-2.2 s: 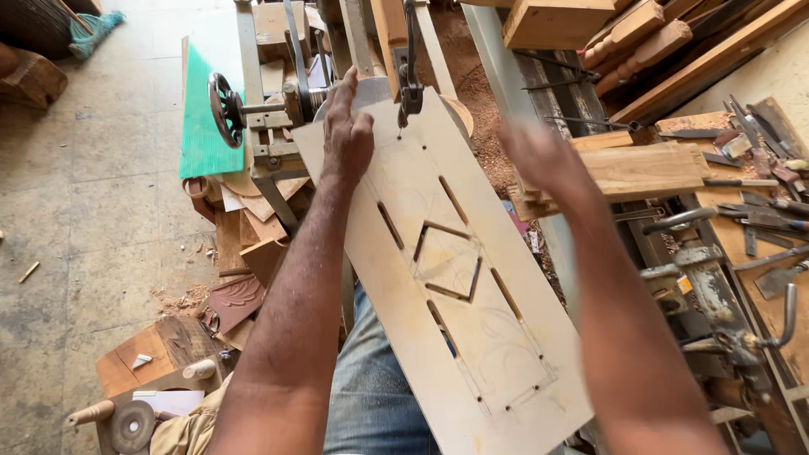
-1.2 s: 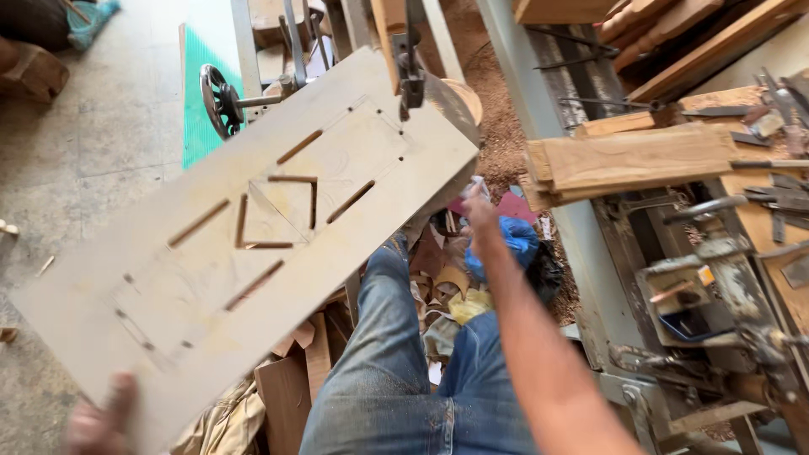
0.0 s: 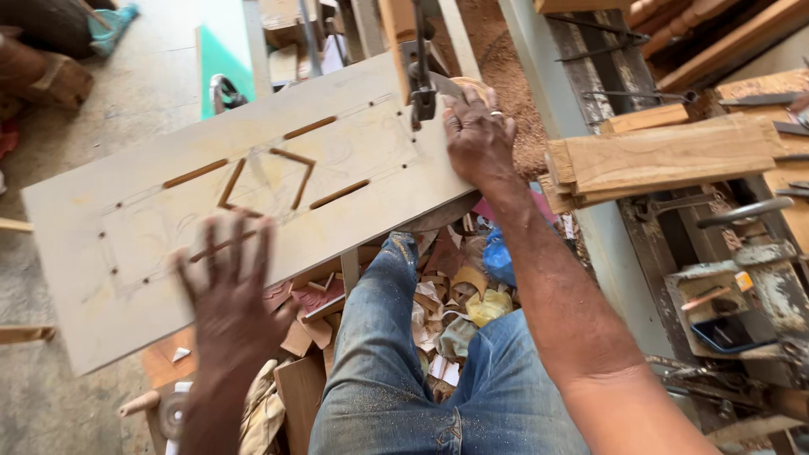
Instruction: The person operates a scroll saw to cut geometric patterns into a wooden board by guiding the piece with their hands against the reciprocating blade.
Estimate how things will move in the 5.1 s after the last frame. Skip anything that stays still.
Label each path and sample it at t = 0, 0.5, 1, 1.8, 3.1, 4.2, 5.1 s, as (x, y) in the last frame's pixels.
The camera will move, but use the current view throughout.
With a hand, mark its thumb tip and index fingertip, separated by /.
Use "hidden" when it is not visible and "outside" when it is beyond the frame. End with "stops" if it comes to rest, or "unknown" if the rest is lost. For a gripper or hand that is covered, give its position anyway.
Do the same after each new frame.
pale wooden board with diamond and slot cutouts: (265, 183) (271, 200) (271, 194) (259, 149) (250, 137) (255, 130) (264, 101)
left hand: (292, 304)/(253, 232) (314, 287)/(294, 232) (323, 293)/(299, 225) (246, 243)/(277, 186) (222, 229)/(263, 171) (233, 226)/(270, 164) (236, 183)/(258, 122)
right hand: (447, 112)/(445, 99) (449, 115)/(448, 100) (450, 114)/(450, 101) (453, 120)/(462, 107) (451, 119)/(462, 109) (454, 113)/(467, 103) (457, 126)/(470, 114)

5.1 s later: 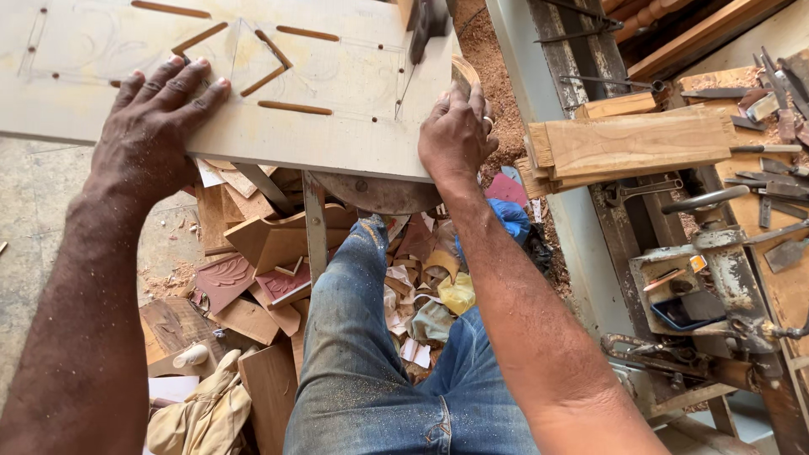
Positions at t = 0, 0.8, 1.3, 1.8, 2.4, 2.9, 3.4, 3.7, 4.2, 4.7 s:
pale wooden board with diamond and slot cutouts: (234, 61) (229, 92) (241, 172) (274, 223) (357, 278) (384, 279) (388, 273) (388, 273) (387, 272) (388, 266)
left hand: (202, 154)/(227, 84) (205, 185)/(219, 134) (253, 270)/(259, 212) (132, 246)/(111, 272) (258, 388)/(280, 398) (299, 392)/(322, 399) (308, 389)/(328, 389) (305, 385)/(328, 387) (305, 382)/(325, 384) (306, 373)/(325, 381)
right hand: (442, 99)/(455, 87) (442, 88)/(454, 72) (436, 78)/(450, 64) (436, 64)/(451, 52) (406, 46)/(417, 54) (397, 45)/(423, 6) (403, 46)/(412, 25) (397, 45)/(416, 24) stops

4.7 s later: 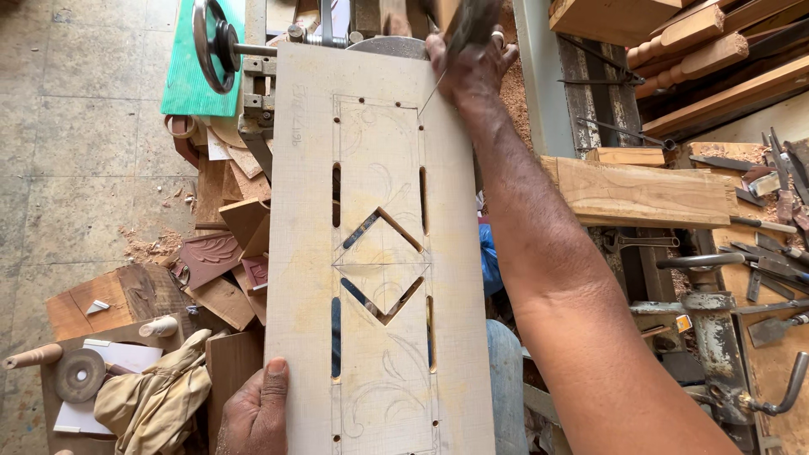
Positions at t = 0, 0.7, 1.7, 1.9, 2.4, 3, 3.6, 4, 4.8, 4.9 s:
pale wooden board with diamond and slot cutouts: (382, 264) (371, 257) (358, 253) (345, 247) (320, 227) (325, 227) (369, 257) (314, 243) (264, 75) (268, 70)
left hand: (278, 357)/(295, 369) (260, 343)/(285, 361) (233, 331)/(258, 342) (212, 316)/(234, 347) (168, 266)/(188, 296) (177, 269)/(196, 301) (263, 345)/(290, 367) (155, 303)/(158, 309) (175, 146)/(210, 102) (182, 138)/(212, 100)
right hand: (433, 48)/(455, 37) (449, 60)/(463, 40) (453, 60)/(460, 65) (454, 59)/(462, 70) (465, 56)/(468, 78) (471, 55)/(474, 78) (435, 39)/(449, 52) (434, 65)/(454, 97) (469, 130)/(471, 169) (469, 133)/(472, 170)

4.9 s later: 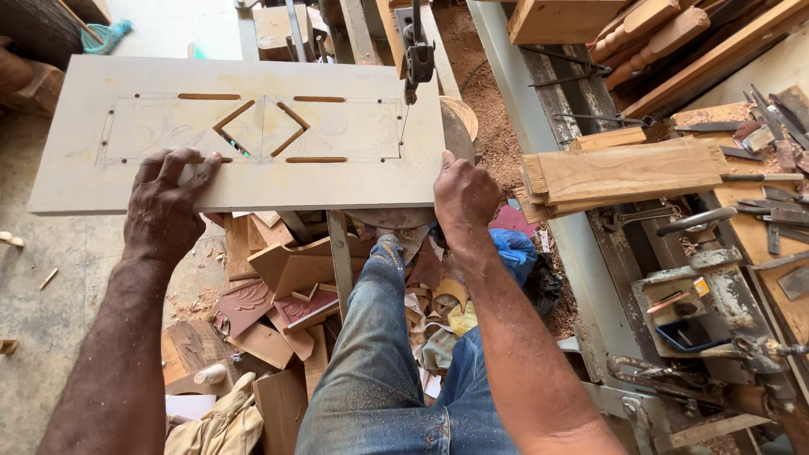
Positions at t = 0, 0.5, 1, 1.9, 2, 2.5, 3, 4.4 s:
pale wooden board with diamond and slot cutouts: (262, 128) (286, 227) (248, 134) (251, 125) (250, 125) (250, 124) (256, 106) (242, 150)
left hand: (196, 197)/(218, 160) (276, 324)/(275, 285) (167, 198)/(192, 175) (182, 183)/(198, 156) (185, 185)/(198, 157) (180, 183)/(195, 158) (189, 156)/(197, 131) (178, 235)/(196, 189)
right hand: (444, 149)/(454, 182) (443, 127)/(460, 136) (428, 166)/(442, 140) (428, 168)/(444, 141) (428, 168)/(443, 141) (428, 169)/(444, 144) (421, 173)/(446, 150) (426, 156)/(436, 133)

